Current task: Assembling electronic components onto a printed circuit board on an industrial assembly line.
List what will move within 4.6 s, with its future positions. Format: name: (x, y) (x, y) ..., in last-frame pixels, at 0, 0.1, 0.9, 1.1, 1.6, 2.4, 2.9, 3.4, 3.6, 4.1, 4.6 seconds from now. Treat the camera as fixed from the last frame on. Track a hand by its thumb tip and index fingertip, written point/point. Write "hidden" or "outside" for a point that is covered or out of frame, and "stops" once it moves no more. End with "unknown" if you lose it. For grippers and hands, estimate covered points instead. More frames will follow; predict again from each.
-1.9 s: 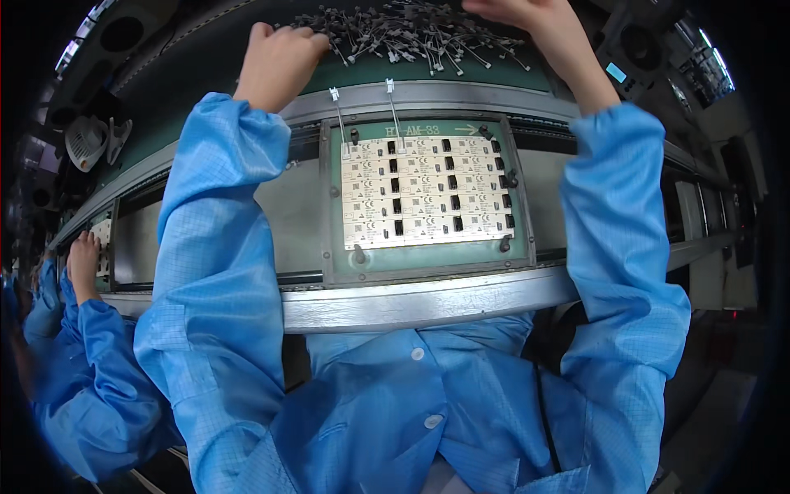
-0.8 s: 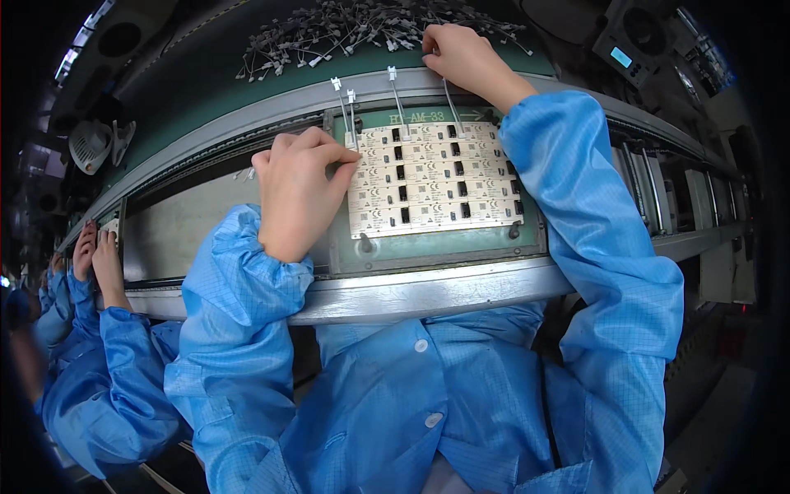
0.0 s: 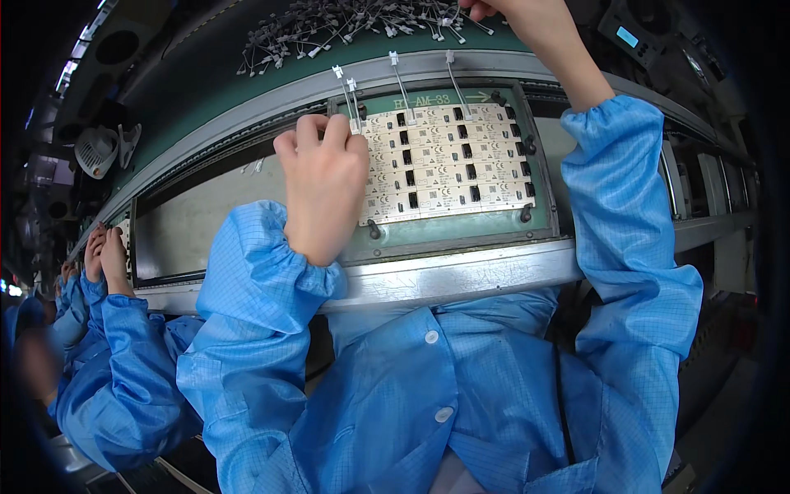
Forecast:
grey wire with white connector: (454, 17) (458, 24) (404, 100) (404, 98) (409, 101) stops
grey wire with white connector: hidden hidden hidden hidden hidden (363, 108) (367, 123) (355, 128) (365, 126) stops
left hand: (350, 163)/(352, 153) (354, 163)/(355, 154) (349, 19)/(353, 8) (348, 15)/(349, 7) outside (365, 148)/(366, 145) (360, 167)/(361, 163) (349, 174)/(353, 170) (358, 173)/(360, 167) (360, 191)/(367, 178) (373, 38)/(382, 23)
right hand: outside outside (431, 135)/(428, 125) (432, 138)/(430, 132) (430, 139)/(430, 135) (440, 137)/(432, 128) (428, 25)/(424, 14) outside outside outside (468, 9)/(470, 7)

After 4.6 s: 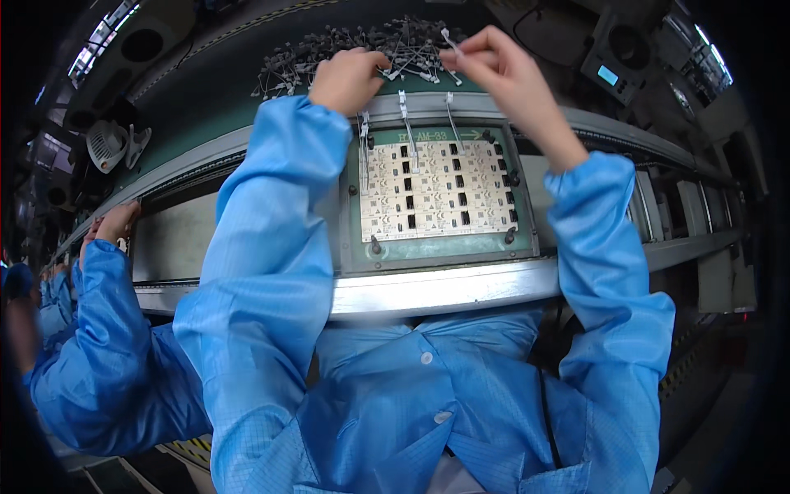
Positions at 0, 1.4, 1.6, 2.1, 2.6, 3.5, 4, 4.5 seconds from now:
grey wire with white connector: (453, 44) (411, 152) stops
grey wire with white connector: hidden (343, 127) (349, 161) (354, 168) (357, 176) stops
grey wire with white connector: hidden hidden hidden hidden hidden hidden (324, 59) (376, 186)
left hand: (376, 80)/(385, 67) (353, 157)/(353, 150) (356, 196)/(356, 192) (355, 216)/(355, 210) (354, 232)/(362, 217) (334, 71)/(335, 66) (307, 77)/(313, 73) (361, 225)/(363, 226)
right hand: (459, 59)/(461, 56) (430, 191)/(428, 182) (438, 201)/(427, 189) (401, 74)/(398, 71) (438, 17)/(437, 20) (428, 204)/(432, 200) (435, 218)/(436, 208) (412, 75)/(408, 71)

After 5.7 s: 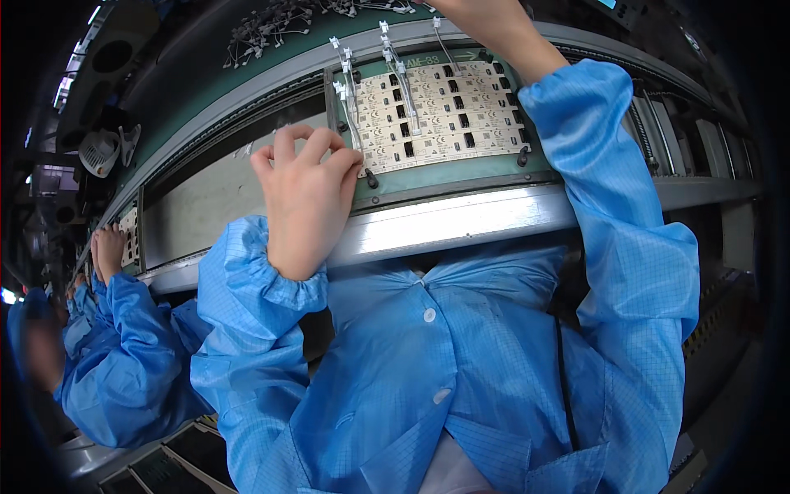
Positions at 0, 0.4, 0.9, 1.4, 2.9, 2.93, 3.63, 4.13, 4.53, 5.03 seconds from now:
grey wire with white connector: hidden (474, 23) (443, 57) (450, 57) stops
grey wire with white connector: hidden hidden hidden (316, 12) (412, 108) (410, 108) (416, 114) (416, 113) (418, 106) (427, 111)
grey wire with white connector: hidden hidden hidden hidden hidden hidden hidden (463, 6) (469, 24) (462, 28)
left hand: (350, 167)/(353, 161) (338, 165)/(347, 150) (300, 34)/(300, 29) (321, 34)/(319, 17) (424, 158)/(427, 146) (422, 158)/(426, 147) (410, 157)/(415, 153) (412, 165)/(418, 154) (423, 168)/(423, 154) (414, 156)/(415, 150)
right hand: outside (480, 36)/(485, 30) (465, 82)/(467, 77) (473, 87)/(474, 84) (433, 8)/outside (430, 10)/outside outside (494, 11)/(489, 8) (503, 34)/(501, 29) (488, 40)/(495, 39)

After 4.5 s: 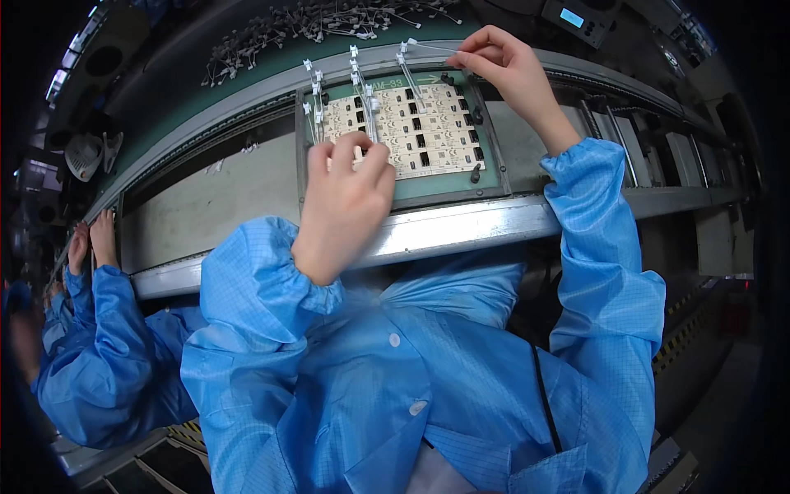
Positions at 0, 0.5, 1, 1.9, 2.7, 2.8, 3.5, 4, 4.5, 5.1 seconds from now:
grey wire with white connector: (374, 126) (379, 130) (381, 132) (377, 135) (388, 135) stops
grey wire with white connector: (432, 47) (426, 52) (426, 50) (424, 42) (418, 60) (416, 58) (413, 89) (414, 96) (419, 91) (424, 86)
grey wire with white connector: hidden hidden hidden hidden hidden hidden hidden hidden (429, 79) (433, 95)
left hand: (379, 185)/(379, 172) (371, 174)/(372, 168) (370, 179)/(372, 171) (389, 205)/(373, 180) (319, 7)/(308, 5) (319, 2)/outside outside (389, 61)/(381, 52) (432, 141)/(434, 133) (424, 137)/(421, 131)
right hand: (463, 56)/(463, 51) (447, 62)/(455, 61) (448, 63)/(455, 62) (446, 64)/(451, 63) (442, 89)/(445, 84) (441, 91)/(443, 84) (437, 128)/(442, 121) (451, 122)/(446, 116) (407, 17)/(412, 11) outside

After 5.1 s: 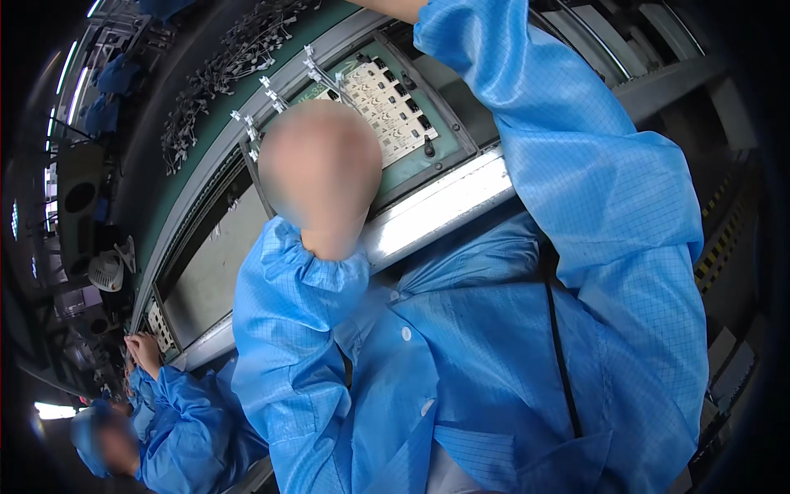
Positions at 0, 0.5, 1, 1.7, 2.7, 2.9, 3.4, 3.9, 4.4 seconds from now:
grey wire with white connector: hidden hidden (344, 92) (365, 113) (406, 105) stops
grey wire with white connector: (275, 96) (275, 96) (275, 96) (275, 96) (275, 96) (275, 96) (275, 96) (307, 72) (347, 66)
left hand: (362, 136)/(356, 132) (367, 138)/(363, 134) (305, 116)/(303, 105) (282, 121)/(284, 107) (361, 32)/(371, 24) (374, 37)/(385, 28) (358, 44)/(382, 26) (301, 63)/(284, 60) (327, 75)/(340, 57)
right hand: outside outside (388, 116)/(382, 109) (424, 137)/(405, 138) (388, 11)/(387, 7) (389, 4)/(387, 1) (407, 24)/(387, 25) (365, 25)/(336, 27) (384, 37)/(382, 38)

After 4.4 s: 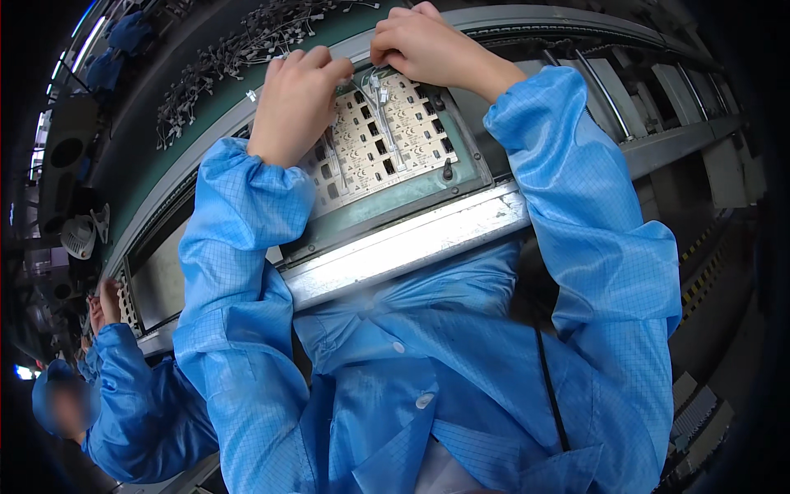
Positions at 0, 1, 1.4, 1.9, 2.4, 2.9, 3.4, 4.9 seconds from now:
grey wire with white connector: (344, 82) (340, 82) (336, 82) (317, 93) (317, 93) (324, 99) (322, 95) (334, 88)
grey wire with white connector: (261, 105) (261, 105) (261, 105) (268, 106) (273, 106) (282, 100) (292, 105) hidden
left hand: (324, 87)/(340, 71) (327, 86)/(347, 72) (317, 84)/(343, 62) (275, 68)/(292, 51) (276, 98)/(256, 98) (281, 102)/(285, 86) (289, 106)/(295, 95) (323, 88)/(326, 84)
right hand: (388, 59)/(386, 60) (373, 64)/(360, 58) (371, 58)/(350, 58) (362, 57)/(336, 52) (361, 87)/(345, 83) (350, 88)/(340, 85) (346, 79)/(334, 74) (360, 69)/(356, 72)

